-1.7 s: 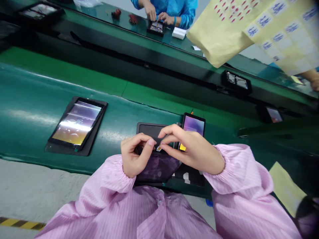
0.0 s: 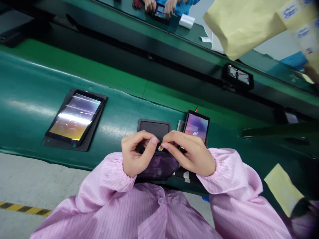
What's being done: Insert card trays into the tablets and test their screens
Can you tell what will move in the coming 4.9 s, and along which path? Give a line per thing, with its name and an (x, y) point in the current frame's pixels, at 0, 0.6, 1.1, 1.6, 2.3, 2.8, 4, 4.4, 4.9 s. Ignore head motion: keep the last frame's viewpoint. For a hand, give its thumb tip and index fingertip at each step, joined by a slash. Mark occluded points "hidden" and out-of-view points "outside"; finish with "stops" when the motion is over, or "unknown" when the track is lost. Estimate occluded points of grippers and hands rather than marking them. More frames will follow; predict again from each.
black tablet: (196, 127) (196, 127) (196, 127) (196, 127) (196, 127) (196, 127) (199, 133) (202, 135) (201, 140)
black tablet: (157, 164) (156, 163) (156, 156) (152, 152) (154, 138) (151, 129) (147, 110) stops
black holder tray with tape patches: (189, 171) (189, 171) (189, 171) (189, 171) (189, 171) (189, 171) (198, 159) (212, 158) (223, 167)
black holder tray: (154, 138) (154, 138) (154, 138) (154, 138) (153, 155) (148, 148) (142, 125) stops
small SIM card with red tab: (161, 147) (159, 151) (160, 133) (149, 121) (153, 111) (154, 103) (151, 85) stops
small SIM card with orange tab: (196, 110) (196, 110) (196, 110) (196, 110) (196, 110) (196, 110) (197, 110) (192, 111) (187, 116)
left hand: (155, 139)/(157, 145) (144, 147)/(153, 148) (139, 134)/(153, 132) (140, 121)/(145, 121) (147, 154)/(135, 126) (143, 153)/(133, 124) (186, 159)/(186, 128) (191, 163)/(189, 139) (186, 137)/(177, 121)
right hand: (164, 145)/(163, 150) (163, 151)/(160, 156) (170, 140)/(168, 128) (170, 150)/(169, 138) (164, 159)/(165, 143) (157, 157)/(149, 146) (198, 132)/(204, 122) (183, 132)/(196, 126) (198, 145)/(201, 136)

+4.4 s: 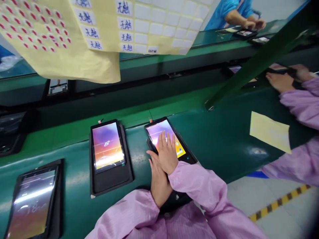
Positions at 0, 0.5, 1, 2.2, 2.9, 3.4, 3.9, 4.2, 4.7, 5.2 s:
black tablet: (167, 139) (166, 147) (170, 148) (158, 146) (157, 168) (156, 168) (163, 166) (165, 165) (177, 99) (177, 99)
black tablet: (107, 145) (107, 145) (107, 145) (107, 145) (107, 145) (107, 145) (107, 145) (107, 145) (96, 151) (122, 148)
black holder tray with tape patches: (183, 158) (192, 165) (198, 169) (161, 207) (161, 207) (161, 207) (161, 207) (164, 182) (160, 108) (180, 104)
black holder tray: (111, 164) (111, 164) (111, 164) (111, 164) (111, 164) (111, 164) (111, 164) (111, 164) (107, 167) (145, 147)
small SIM card with orange tab: (151, 121) (148, 128) (147, 127) (150, 110) (159, 127) (158, 124) (194, 138) (190, 175) (172, 112) (162, 116)
left hand: (175, 171)/(156, 151) (153, 152)/(139, 141) (143, 133)/(145, 128) (136, 116)/(145, 114) (141, 134)/(151, 135) (139, 140)/(152, 136) unknown
right hand: (147, 148)/(160, 132) (165, 154)/(168, 140) (165, 167)/(166, 152) (157, 167)/(155, 152) (160, 134)/(160, 135) (157, 133)/(160, 132) (198, 138)/(197, 139) (192, 174)/(191, 174) (170, 111)/(173, 105) (159, 114)/(160, 115)

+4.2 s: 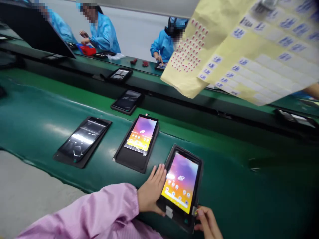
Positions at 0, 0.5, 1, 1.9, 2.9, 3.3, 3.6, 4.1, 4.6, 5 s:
black tablet: (181, 179) (223, 134) stops
black tablet: (142, 134) (136, 130) (156, 140) stops
black tablet: (84, 139) (84, 139) (84, 139) (84, 139) (128, 155) (129, 153) (109, 153) (61, 168) (29, 180) (14, 177)
black tablet: (128, 100) (128, 100) (128, 100) (89, 103) (60, 111) stops
black holder tray with tape patches: (180, 189) (202, 131) (224, 138) stops
black holder tray: (137, 147) (134, 146) (166, 152) stops
flat black pad: (84, 144) (84, 144) (84, 144) (84, 144) (123, 161) (117, 149) stops
black holder tray: (129, 103) (129, 103) (129, 103) (89, 107) (61, 113) stops
small SIM card with orange tab: (196, 212) (204, 142) (191, 138) (161, 160) (138, 151) (138, 155) (135, 158) (83, 163) (69, 175) (100, 150)
left hand: (167, 216)/(169, 173) (168, 128)/(157, 117) (142, 135)/(141, 131) (73, 102)/(70, 101) (122, 145)/(124, 141) (125, 134)/(130, 138) (115, 137)/(120, 134) (88, 160)/(86, 161) (86, 169)/(81, 168) (85, 167)/(81, 166)
right hand: (201, 211)/(198, 212) (207, 139)/(212, 136) (196, 136)/(194, 137) (168, 163)/(169, 162) (140, 150)/(140, 153) (143, 154)/(142, 155) (143, 159)/(141, 158) (97, 167)/(90, 168) (89, 179)/(83, 181) (92, 178)/(85, 180)

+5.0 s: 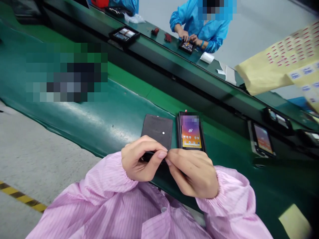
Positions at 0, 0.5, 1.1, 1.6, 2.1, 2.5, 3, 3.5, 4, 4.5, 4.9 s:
black tablet: (191, 131) (191, 131) (190, 130) (192, 131) (192, 131) (193, 128) (192, 131) (207, 155) (241, 169) (246, 176) (219, 159)
black tablet: (159, 161) (169, 151) (166, 139) (168, 137) (169, 138) (181, 138) (193, 142) stops
black holder tray: (192, 141) (192, 141) (191, 144) (195, 144) (200, 143) (207, 139) (220, 168) stops
flat black pad: (158, 133) (158, 133) (158, 133) (158, 133) (166, 144) (172, 144) (175, 141) stops
small SIM card with red tab: (186, 111) (186, 111) (189, 110) hidden hidden hidden (187, 111) (205, 132) (213, 147) (226, 169) (250, 148)
small SIM card with orange tab: (161, 137) (157, 124) (154, 114) (155, 114) (154, 113) (155, 114) stops
left hand: (163, 151)/(165, 151) (160, 142)/(165, 137) (154, 118)/(149, 110) (165, 150)/(173, 138) (169, 137)/(170, 130) (173, 128)/(177, 120) (185, 106)/(185, 111) (207, 126)/(208, 128) (228, 156)/(231, 153) (229, 162)/(235, 160) (218, 131)/(213, 132)
right hand: (171, 162)/(165, 164) (173, 155)/(170, 140) (188, 131)/(188, 123) (190, 145)/(190, 136) (203, 136)/(201, 131) (182, 125)/(191, 123) (206, 143)/(213, 142) (223, 134)/(217, 134) (253, 167)/(244, 169) (254, 175)/(251, 173) (264, 153)/(258, 152)

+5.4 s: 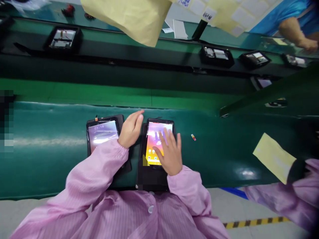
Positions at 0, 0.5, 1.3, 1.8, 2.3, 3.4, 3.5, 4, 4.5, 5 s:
black tablet: (159, 144) (158, 146) (154, 104) (185, 82) stops
black tablet: (104, 136) (104, 136) (104, 136) (95, 150) (128, 158) (155, 151) stops
black tablet: outside outside outside outside outside (22, 132) (49, 136) (116, 150) (124, 150) (124, 161)
black holder tray: (156, 165) (154, 165) (153, 111) (188, 90) stops
flat black pad: (110, 141) (110, 141) (110, 141) (95, 156) (127, 166) (153, 158) stops
black holder tray: outside outside outside outside outside (22, 133) (48, 139) (112, 155) (120, 155) (119, 148)
small SIM card with orange tab: (97, 119) (97, 119) (96, 120) (96, 121) (126, 127) (146, 124) stops
left hand: (142, 119)/(145, 113) (139, 171)/(136, 148) (138, 78)/(142, 79) (81, 125)/(93, 122) (111, 138)/(119, 130) (3, 147)/(1, 138) (25, 154)/(14, 148) (103, 169)/(87, 160) (116, 128)/(114, 124) (115, 122)/(113, 132)
right hand: (156, 147)/(161, 132) (153, 186)/(168, 164) (159, 127)/(184, 105) (132, 125)/(143, 110) (144, 145)/(146, 131) (155, 154)/(159, 140) (145, 163)/(144, 151) (166, 145)/(167, 132) (185, 141)/(185, 133) (188, 134)/(194, 137)

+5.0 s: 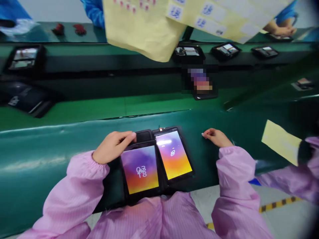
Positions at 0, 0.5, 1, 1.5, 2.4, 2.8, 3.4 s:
black tablet: (140, 170) outside outside (83, 230) hidden hidden outside
small SIM card with red tab: (204, 135) (185, 126) (158, 143) (155, 141) (110, 185) (113, 185) (115, 181)
left hand: (131, 136)/(129, 145) (129, 168)/(132, 168) (110, 178)/(113, 185) (109, 183)/(113, 189) (102, 180)/(108, 185) (101, 181)/(106, 188) (103, 176)/(106, 182)
right hand: (197, 131)/(202, 133) (185, 126)/(184, 125) (160, 141)/(161, 140) (160, 142)/(157, 145) (109, 186)/(114, 189) (114, 187)/(114, 192) (115, 183)/(116, 192)

